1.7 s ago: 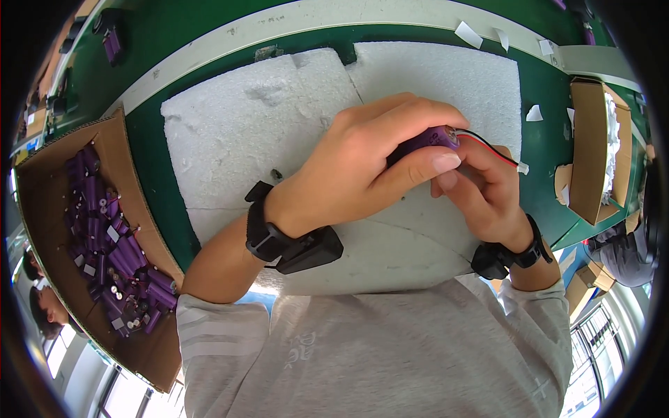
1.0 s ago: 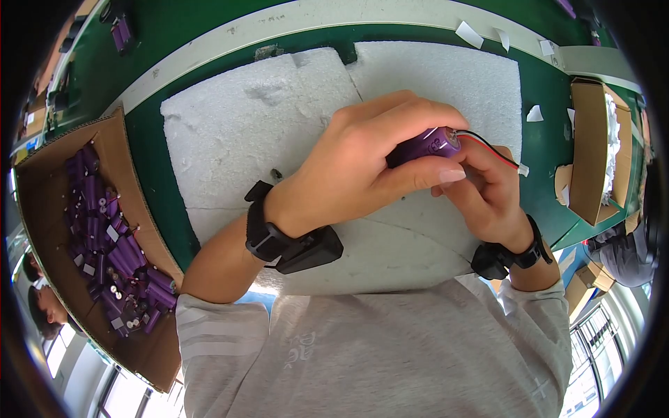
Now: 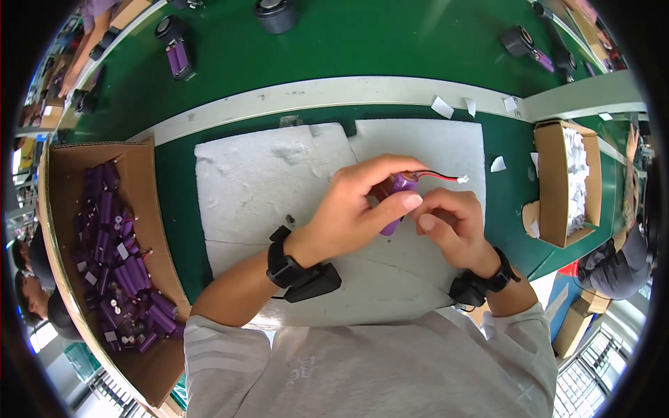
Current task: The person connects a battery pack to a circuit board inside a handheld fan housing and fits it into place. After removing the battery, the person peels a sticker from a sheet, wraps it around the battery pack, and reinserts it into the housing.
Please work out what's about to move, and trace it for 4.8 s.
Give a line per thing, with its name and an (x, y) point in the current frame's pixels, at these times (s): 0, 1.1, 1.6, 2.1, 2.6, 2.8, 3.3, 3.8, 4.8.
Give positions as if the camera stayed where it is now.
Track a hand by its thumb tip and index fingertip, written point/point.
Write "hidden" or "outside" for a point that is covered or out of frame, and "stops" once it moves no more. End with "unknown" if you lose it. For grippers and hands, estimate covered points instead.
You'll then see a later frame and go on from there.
purple battery pack with wire: (397, 199) (374, 182) (408, 215) (425, 198) (416, 205) (415, 204) (445, 190) (437, 199) (435, 230)
black handheld fan housing: hidden outside outside outside outside outside (417, 185) (397, 191) (388, 191)
small green circuit board: hidden hidden hidden hidden hidden hidden (387, 198) (375, 205) (385, 208)
left hand: (412, 204)/(421, 173) (397, 183)/(395, 149) (420, 231)/(426, 182) outside outside (313, 4)/(301, 4) (398, 264)/(405, 256) (371, 215)/(379, 206) (389, 221)/(396, 199)
right hand: (418, 218)/(418, 218) (492, 171)/(480, 174) (405, 246)/(406, 171) (404, 222)/(405, 177) (396, 229)/(399, 186) (397, 227)/(399, 189) (417, 203)/(429, 175) (417, 208)/(425, 177) (404, 219)/(414, 211)

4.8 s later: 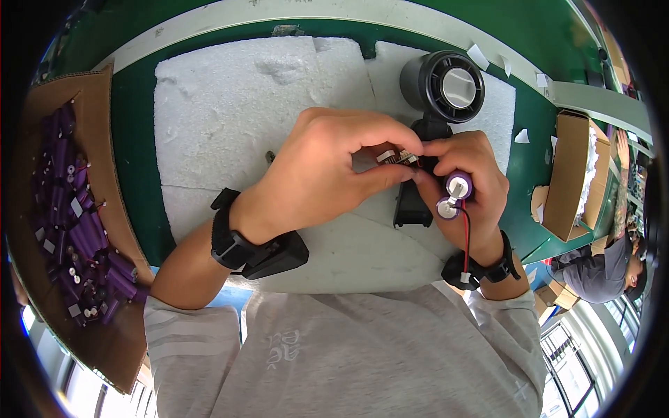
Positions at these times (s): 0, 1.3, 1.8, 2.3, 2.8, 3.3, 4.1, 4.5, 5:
purple battery pack with wire: (455, 194) (458, 196) (455, 195) (466, 189) (453, 197) (444, 203) stops
black handheld fan housing: (431, 134) (429, 138) (425, 141) (421, 145) stops
small green circuit board: (397, 157) (415, 156) (414, 157) (408, 157) (417, 159) (405, 171) (400, 178) (400, 163) (397, 169)
left hand: (400, 173)/(416, 147) (405, 163)/(417, 146) (408, 166)/(420, 150) (405, 159)/(419, 144) (405, 172)/(421, 154) (387, 185)/(413, 163) (376, 175)/(404, 180) (386, 183)/(407, 172) (380, 181)/(410, 176)
right hand: (415, 173)/(435, 167) (421, 173)/(429, 168) (421, 173)/(431, 166) (421, 174)/(438, 162) (417, 179)/(427, 167) (416, 189)/(424, 172) (418, 184)/(422, 170) (410, 187)/(417, 167) (408, 186)/(419, 170)

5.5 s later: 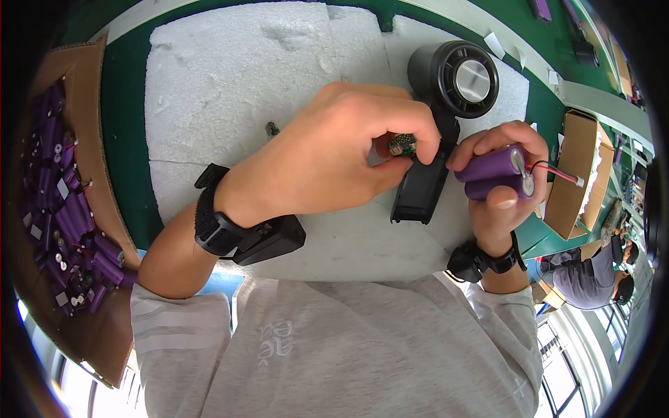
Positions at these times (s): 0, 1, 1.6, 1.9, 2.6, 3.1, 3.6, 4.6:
purple battery pack with wire: (495, 173) (464, 220) (481, 191) (489, 195) (480, 192) (479, 196) (470, 187) (453, 169)
small green circuit board: (402, 145) hidden (396, 143) (406, 139) (418, 140) (424, 140) (414, 145) (421, 134)
left hand: (392, 159)/(415, 157) (426, 198)/(434, 168) (426, 166)/(422, 156) (412, 166)/(436, 151) (402, 163)/(447, 139) (406, 160)/(437, 130) (390, 160)/(440, 137) (387, 136)/(429, 119)
right hand: (501, 202)/(485, 135) (414, 203)/(439, 209) (437, 169)/(443, 159) (446, 167)/(452, 156) (438, 168)/(442, 161) (436, 172)/(440, 164) (423, 175)/(422, 167) (407, 148)/(433, 123)

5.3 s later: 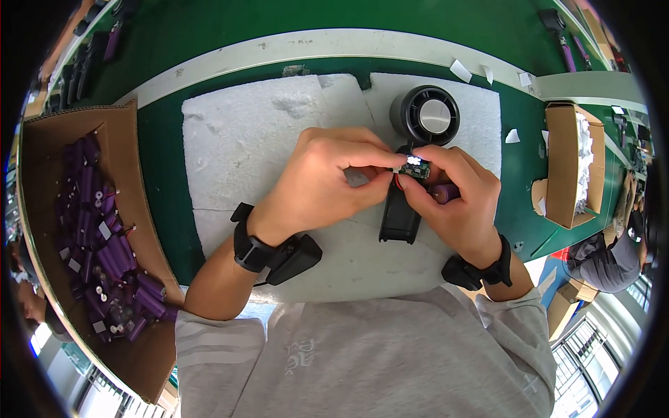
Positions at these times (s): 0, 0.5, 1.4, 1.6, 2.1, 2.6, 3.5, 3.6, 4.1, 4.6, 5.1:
purple battery pack with wire: (444, 192) (444, 192) (458, 192) (459, 193) (454, 197) (457, 196) (456, 195) (456, 195) (446, 202) (435, 209) (438, 213)
black handheld fan housing: (414, 160) (413, 159) (417, 159) (417, 159) (415, 160) (416, 160) (414, 159) (414, 159) (413, 160) (392, 128) (391, 127)
small green circuit board: (413, 168) (415, 169) (420, 166) (418, 170) (413, 178) (415, 173) (411, 171) (412, 171) (403, 156) (394, 141) (392, 139)
left hand: (378, 174)/(403, 161) (383, 177)/(406, 164) (393, 184)/(413, 151) (393, 189)/(412, 154) (392, 188)/(414, 157) (393, 185)/(412, 159) (396, 185)/(416, 158) (398, 186)/(419, 160) (390, 179)/(420, 169) (367, 151)/(397, 133) (369, 154)/(395, 132)
right hand: (404, 178)/(416, 151) (407, 178)/(414, 151) (424, 173)/(432, 159) (425, 176)/(430, 161) (423, 184)/(423, 169) (421, 180)/(425, 161) (420, 180)/(426, 163) (419, 180)/(425, 165) (421, 193)/(435, 175) (440, 254)/(417, 162) (448, 264)/(411, 170)

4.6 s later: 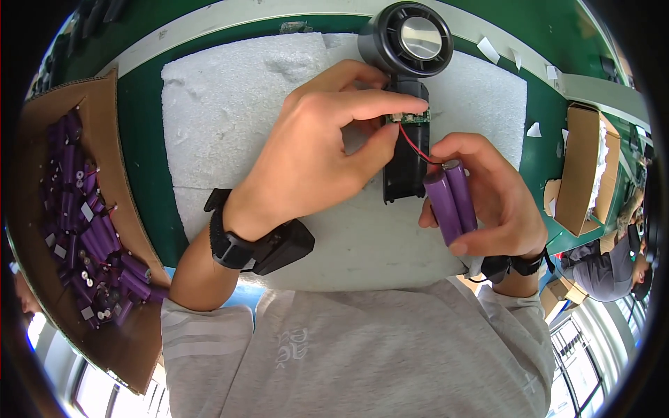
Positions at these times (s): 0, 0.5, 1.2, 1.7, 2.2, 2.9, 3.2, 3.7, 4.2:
purple battery pack with wire: (451, 203) (453, 207) (461, 201) (435, 201) (412, 183) (414, 177) stops
left hand: (376, 126)/(413, 109) (378, 130)/(411, 107) (384, 131)/(413, 105) (392, 138)/(418, 112) (387, 139)/(418, 114) (388, 137)/(420, 114) (390, 134)/(416, 115) (400, 170)/(424, 121) (397, 175)/(422, 125)
right hand: (450, 254)/(433, 145) (457, 265)/(427, 154) (463, 262)/(441, 135) (444, 241)/(433, 158) (418, 208)/(414, 162) (425, 207)/(415, 167) (424, 202)/(411, 166) (422, 200)/(427, 167) (419, 204)/(428, 164)

